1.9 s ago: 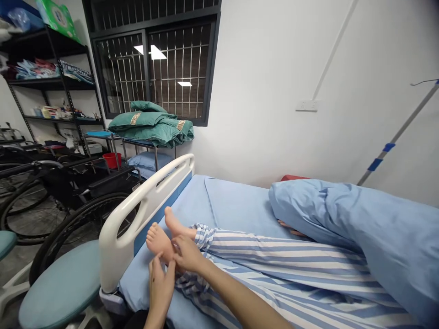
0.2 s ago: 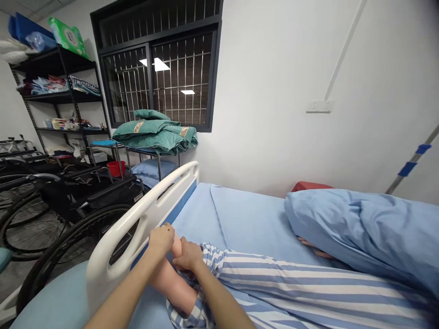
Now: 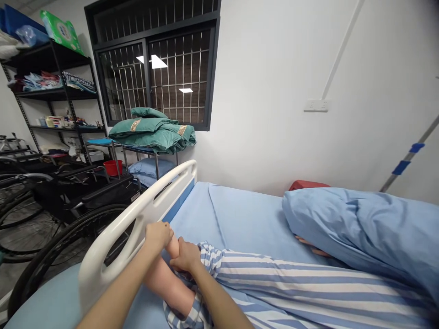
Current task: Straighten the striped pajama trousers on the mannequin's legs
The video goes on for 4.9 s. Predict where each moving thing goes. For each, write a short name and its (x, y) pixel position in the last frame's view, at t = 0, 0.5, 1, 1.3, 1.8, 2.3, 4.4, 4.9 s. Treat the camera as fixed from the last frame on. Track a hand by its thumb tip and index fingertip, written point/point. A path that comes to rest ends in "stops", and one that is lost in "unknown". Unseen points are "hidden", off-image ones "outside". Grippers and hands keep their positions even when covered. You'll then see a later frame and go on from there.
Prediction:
left hand: (169, 227)/(164, 230) (173, 228)/(171, 230) (169, 227)/(168, 227) (165, 230)/(165, 232) (172, 228)/(170, 231) (169, 228)/(172, 228) (165, 233)/(165, 233) (173, 239)/(172, 240)

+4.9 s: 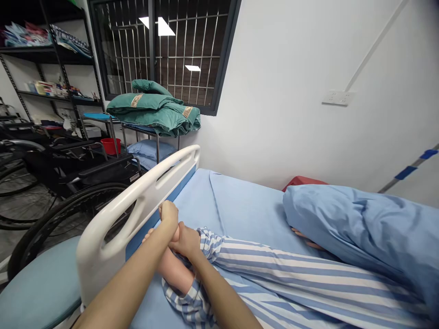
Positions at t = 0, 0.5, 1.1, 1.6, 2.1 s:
mannequin's left foot: (165, 261) (165, 261) (148, 258) (156, 255) (155, 259)
right hand: (171, 243)/(179, 231) (171, 242)/(179, 230) (175, 246)/(179, 233) (158, 278)/(159, 248) (156, 282)/(159, 253)

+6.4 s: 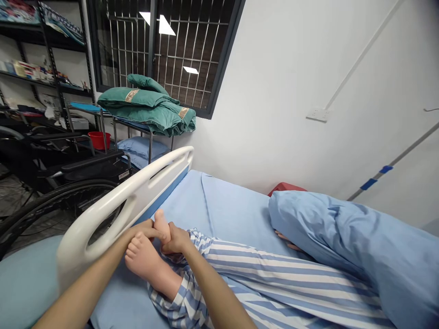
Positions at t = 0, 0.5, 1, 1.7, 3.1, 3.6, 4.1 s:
left hand: (143, 242)/(143, 242) (165, 225)/(160, 226) (163, 229)/(153, 234) (141, 242)/(147, 240) unknown
right hand: (163, 253)/(169, 232) (162, 252)/(169, 231) (162, 252)/(169, 231) (161, 251)/(169, 232) (152, 290)/(155, 265) (155, 293)/(157, 264) (154, 293)/(157, 265)

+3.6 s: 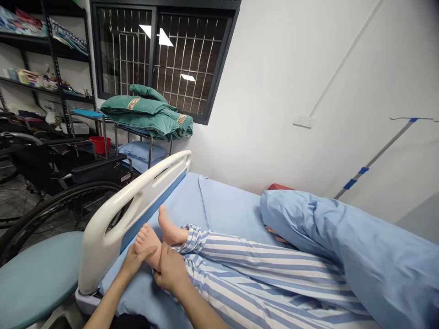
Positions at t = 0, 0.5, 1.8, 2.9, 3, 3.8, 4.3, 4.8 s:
blue-and-white striped pajama trousers: (264, 281) (264, 281) (264, 281) (264, 281) (269, 293) (270, 292) (272, 299) (276, 301)

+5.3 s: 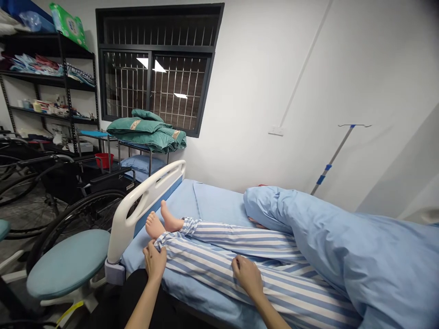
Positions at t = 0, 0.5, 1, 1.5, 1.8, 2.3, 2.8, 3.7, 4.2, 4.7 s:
blue-and-white striped pajama trousers: (246, 258) (246, 258) (246, 255) (246, 255) (246, 255) (233, 246) (225, 242) (228, 227) stops
left hand: (161, 245)/(155, 241) (163, 248)/(159, 239) (172, 254)/(180, 237) (171, 253)/(179, 238) (177, 257)/(185, 240) (175, 256)/(182, 239) (175, 255)/(180, 239) (191, 218)/(193, 220) (189, 215)/(189, 218) (189, 216)/(188, 218)
right hand: (236, 259)/(237, 265) (236, 258)/(235, 262) (235, 258)/(235, 263) (235, 257)/(235, 261) (215, 241)/(214, 238) (186, 219)/(186, 220) (170, 205)/(169, 206) (197, 209)/(197, 216) (192, 212)/(193, 218) (191, 210)/(193, 215)

